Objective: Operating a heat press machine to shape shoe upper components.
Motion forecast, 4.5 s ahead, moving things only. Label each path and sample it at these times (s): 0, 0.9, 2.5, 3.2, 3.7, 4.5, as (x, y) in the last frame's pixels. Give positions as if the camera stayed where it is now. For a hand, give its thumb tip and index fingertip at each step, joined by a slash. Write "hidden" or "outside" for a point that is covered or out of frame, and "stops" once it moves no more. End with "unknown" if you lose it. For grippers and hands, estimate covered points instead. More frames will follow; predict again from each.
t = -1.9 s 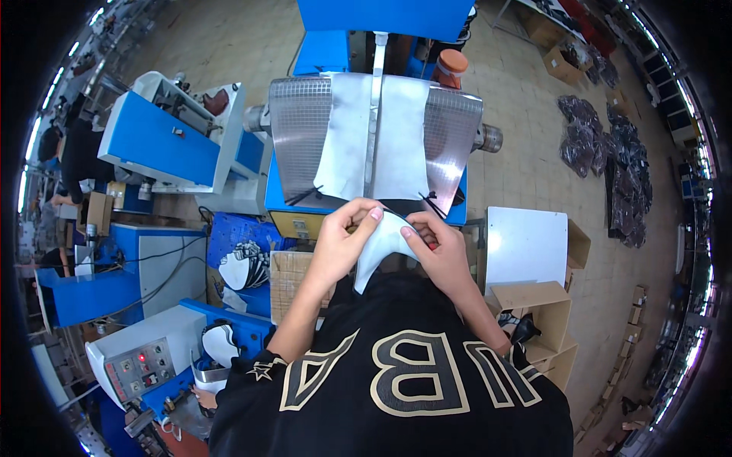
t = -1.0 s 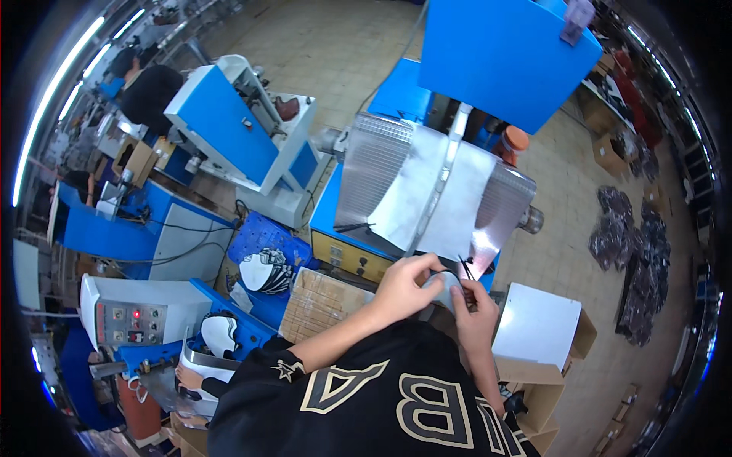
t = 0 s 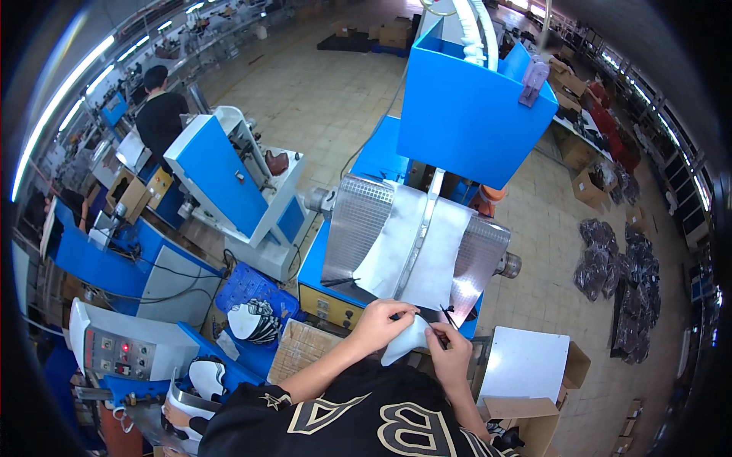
black shoe upper with white lining: (408, 337) (420, 326) (397, 350) (357, 328) (395, 297) (416, 224)
black shoe upper with white lining: hidden hidden (457, 194) (526, 431) hidden hidden
left hand: (411, 316)/(415, 311) (418, 320)/(415, 317) (392, 335)/(388, 331) (352, 305)/(346, 298) (388, 274)/(385, 270) (403, 233)/(416, 198)
right hand: (429, 333)/(434, 328) (440, 326)/(443, 321) (457, 202)/(463, 204) (508, 447)/(507, 453) (447, 316)/(442, 313) (423, 253)/(440, 211)

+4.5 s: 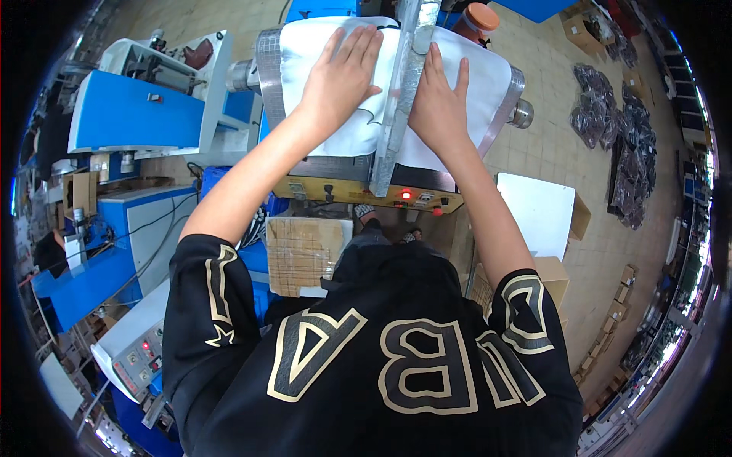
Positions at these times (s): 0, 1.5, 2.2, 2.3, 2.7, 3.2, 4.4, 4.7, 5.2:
black shoe upper with white lining: (383, 69) (394, 50) (395, 47) (393, 49) (395, 48) (392, 48) (395, 50) (393, 46) (396, 42)
left hand: (368, 82)/(377, 35) (376, 79)/(377, 53) (377, 78)/(380, 50) (378, 77)/(376, 50) (375, 79)/(380, 50) (374, 77)/(379, 55) (387, 27)/(371, 40) (385, 27)/(370, 39) (384, 36)/(383, 30)
right hand: (401, 103)/(416, 48) (413, 91)/(399, 46) (409, 84)/(403, 39) (412, 84)/(406, 38) (411, 81)/(409, 37) (408, 81)/(405, 39) (424, 35)/(427, 47) (423, 36)/(425, 47) (428, 43)/(427, 37)

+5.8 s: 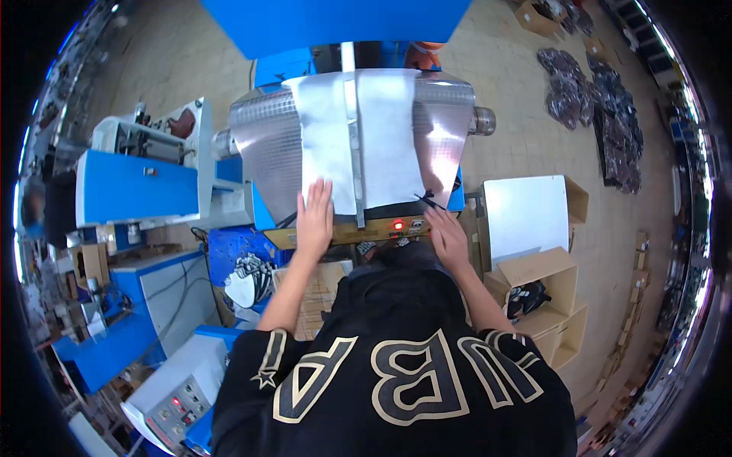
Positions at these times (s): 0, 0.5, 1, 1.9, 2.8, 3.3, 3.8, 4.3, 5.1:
black shoe upper with white lining: hidden (538, 299) (538, 299) (538, 299) (538, 299) (533, 289) (531, 278) (517, 282) (497, 280)
stack of shaped black shoe uppers: (524, 299) (524, 299) (524, 299) (524, 299) (520, 287) (518, 287) (518, 287) (512, 290) (487, 288)
open cardboard box: (538, 291) (538, 291) (538, 291) (538, 291) (538, 291) (538, 291) (568, 296) (563, 296) (561, 292)
left hand: (330, 207)/(328, 183) (367, 254)/(364, 267) (391, 250)/(384, 253) (385, 287)/(375, 286) (409, 287)/(405, 290) (492, 285)/(477, 285) (488, 295)/(480, 294) (483, 295)/(477, 292) (487, 298)/(480, 302)
right hand: (436, 229)/(428, 215) (489, 284)/(477, 293) (510, 301)/(505, 300) (516, 282)/(516, 285) (511, 279)/(504, 277) (543, 285)/(541, 293) (527, 288)/(525, 283) (512, 293)/(507, 285) (485, 278)/(501, 282)

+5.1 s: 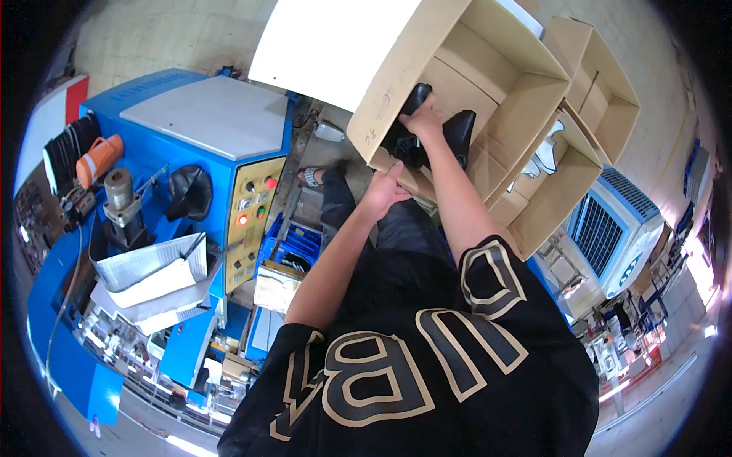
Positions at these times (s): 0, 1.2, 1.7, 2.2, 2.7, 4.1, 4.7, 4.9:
stack of shaped black shoe uppers: (408, 131) (438, 132) stops
open cardboard box: (460, 101) (464, 99) (467, 99) (466, 106) (470, 108) (229, 312) stops
bunch of flat white-lined shoe uppers: (542, 154) (522, 150) (529, 158) (524, 145) (532, 153) (250, 145) hidden hidden
left hand: (401, 163)/(406, 166) (374, 164)/(375, 165) (369, 165)/(367, 165) (372, 169)/(371, 168) (378, 171)/(374, 170) (292, 223)/(296, 214) (317, 262)/(323, 257) (299, 260)/(304, 253)
right hand: (399, 119)/(432, 95) (515, 176)/(530, 175) (530, 180)/(537, 176) (526, 135)/(545, 137) (543, 138)/(559, 143) (256, 135)/(260, 117) (190, 146)/(201, 140) (195, 152)/(204, 148)

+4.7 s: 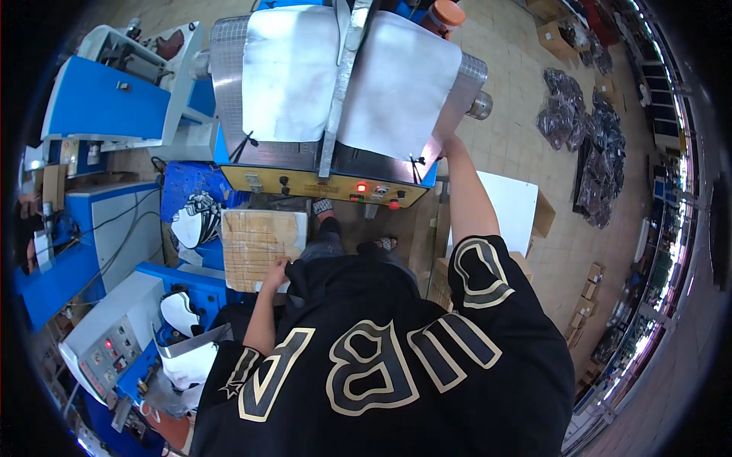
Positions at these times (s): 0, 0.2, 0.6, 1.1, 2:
black shoe upper with white lining: (356, 25) (356, 25) (356, 25) (356, 25) (529, 206)
flat white-lined shoe upper: hidden hidden hidden (384, 234) (302, 181)
left hand: (287, 259)/(291, 261) (291, 243)/(295, 243) (312, 217)/(316, 214) (380, 200)/(389, 211) (283, 155)/(286, 144)
right hand: (423, 128)/(418, 133) (421, 136)/(415, 139) (431, 135)/(424, 136) (406, 238)/(410, 235) (523, 233)/(518, 224)

